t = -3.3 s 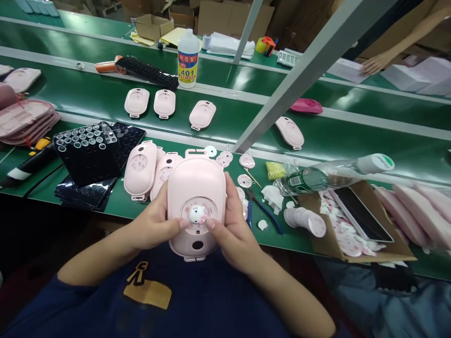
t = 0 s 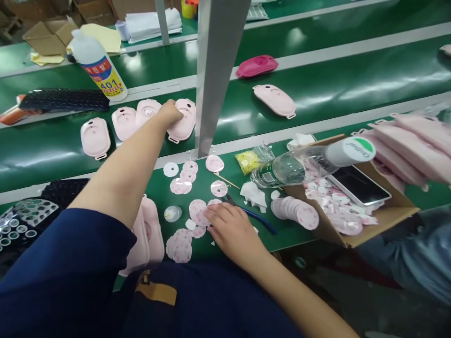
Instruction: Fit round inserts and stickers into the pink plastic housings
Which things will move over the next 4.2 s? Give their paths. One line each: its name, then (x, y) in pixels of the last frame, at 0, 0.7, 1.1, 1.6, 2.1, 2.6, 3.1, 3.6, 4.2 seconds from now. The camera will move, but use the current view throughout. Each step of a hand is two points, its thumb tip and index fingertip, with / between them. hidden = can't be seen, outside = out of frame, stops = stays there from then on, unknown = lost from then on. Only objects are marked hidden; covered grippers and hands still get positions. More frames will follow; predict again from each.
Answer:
pink plastic housing: (95, 137) (137, 147) (133, 177) (52, 145) stops
round pink patterned sticker: hidden (186, 177) (51, 196) (15, 144) (49, 142) stops
round pink patterned sticker: hidden hidden hidden hidden hidden (197, 211) (138, 122) (149, 121) (156, 121)
round pink patterned sticker: hidden hidden hidden hidden hidden hidden hidden (135, 189) (148, 186)
right hand: (212, 223)/(204, 214) (185, 192)/(170, 189) (113, 233)/(97, 193) (211, 230)/(205, 217) (203, 220)/(197, 214) (202, 213)/(195, 214) (137, 124)/(141, 121) (160, 129)/(153, 124) (184, 191)/(180, 185)

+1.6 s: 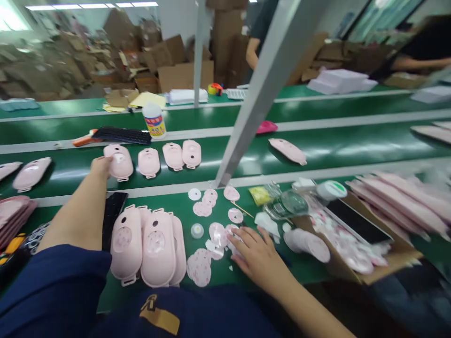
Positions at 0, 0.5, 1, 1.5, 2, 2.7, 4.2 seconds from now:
pink plastic housing: (118, 161) (133, 163) stops
round pink patterned sticker: (118, 159) (134, 160) stops
round pink patterned sticker: hidden hidden (225, 227) (178, 154) (183, 154) (192, 155) (192, 155)
round pink patterned sticker: hidden hidden hidden hidden (188, 198) (190, 199) (177, 158)
left hand: (119, 149)/(117, 151) (165, 152)/(164, 153) (178, 155)/(170, 147) (123, 170)/(123, 149) (135, 211)/(142, 186) (131, 217)/(139, 198) (120, 230)/(128, 213)
right hand: (232, 251)/(227, 238) (224, 242)/(218, 235) (227, 231)/(220, 232) (176, 155)/(179, 153) (191, 161)/(184, 157) (208, 213)/(203, 208) (182, 167)/(177, 159)

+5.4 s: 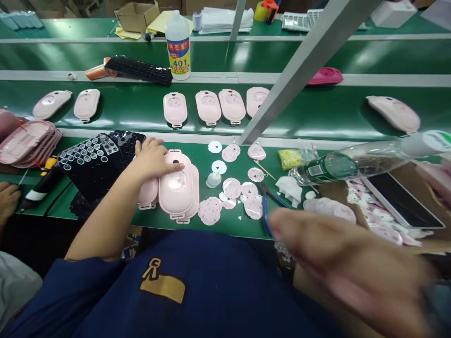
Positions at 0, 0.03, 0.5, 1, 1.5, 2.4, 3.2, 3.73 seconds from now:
pink plastic housing: (175, 184) (175, 184) (149, 181) (188, 189) (122, 184) (182, 192) (191, 197) (192, 197)
small clear glue bottle: (214, 179) (214, 179) (214, 179) (214, 179) (214, 179) (224, 226) (224, 230) (229, 231)
left hand: (183, 167)/(170, 157) (184, 166)/(170, 155) (137, 180)/(118, 145) (104, 217)/(165, 185) (125, 199)/(121, 178) (171, 221)/(160, 187) (175, 232)/(164, 192) (175, 233)/(165, 192)
right hand: (278, 244)/(263, 247) (278, 244)/(263, 247) (194, 244)/(197, 221) (223, 188)/(203, 172) (249, 187)/(244, 175) (222, 233)/(213, 211) (225, 232)/(211, 216) (227, 232)/(213, 216)

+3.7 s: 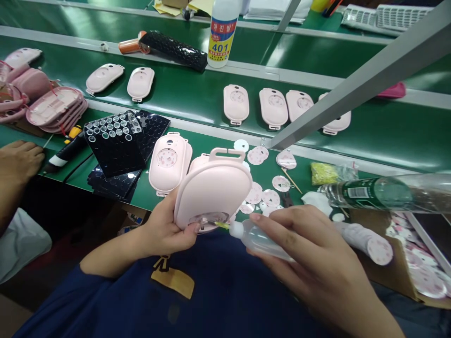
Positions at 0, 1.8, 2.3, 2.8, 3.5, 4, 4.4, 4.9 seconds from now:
pink plastic housing: (213, 192) hidden hidden hidden (231, 196) (234, 196) (229, 192) (229, 195)
small clear glue bottle: (262, 238) (244, 178) (243, 176) (243, 176) hidden hidden hidden hidden
white cartoon character insert: hidden hidden hidden outside (242, 211) (248, 211) (240, 209) (238, 213)
right hand: (258, 239)/(249, 220) (251, 189)/(259, 167) (414, 230)/(394, 220) outside (249, 224)/(239, 205) (259, 223)/(249, 213) (253, 222)/(285, 177) (251, 222)/(270, 171)

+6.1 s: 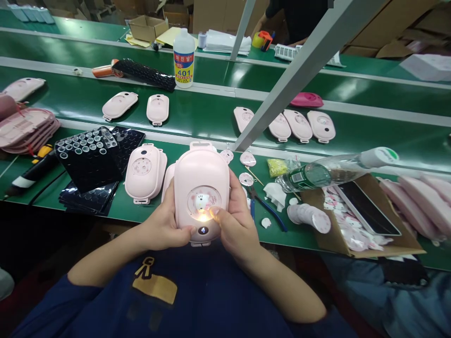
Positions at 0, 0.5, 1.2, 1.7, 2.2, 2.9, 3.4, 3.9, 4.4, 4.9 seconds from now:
left hand: (198, 227)/(184, 169) (197, 228)/(183, 168) (202, 223)/(189, 167) (204, 224)/(189, 166) (205, 222)/(190, 165) (199, 225)/(187, 166) (194, 227)/(186, 169) (194, 229)/(186, 170) (192, 230)/(185, 172) (192, 233)/(183, 172)

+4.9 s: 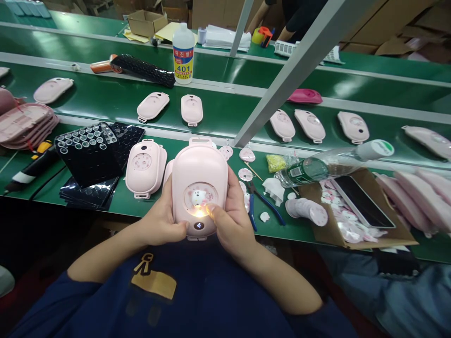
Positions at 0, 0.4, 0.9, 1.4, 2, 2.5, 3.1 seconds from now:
pink plastic housing: (199, 189) (199, 190) (200, 196) (199, 197) (204, 200) (204, 201) (204, 196)
white cartoon character insert: (199, 197) (199, 198) (199, 202) (199, 203) (205, 208) (204, 209) (204, 202)
left hand: (192, 224)/(184, 166) (193, 227)/(184, 166) (199, 229)/(183, 167) (200, 231)/(184, 172) (205, 236)/(189, 175) (204, 236)/(184, 174) (201, 228)/(185, 171)
right hand: (208, 202)/(222, 164) (207, 205)/(222, 165) (208, 208)/(222, 167) (208, 210)/(224, 168) (214, 215)/(229, 173) (214, 216)/(230, 174) (214, 211)/(228, 170)

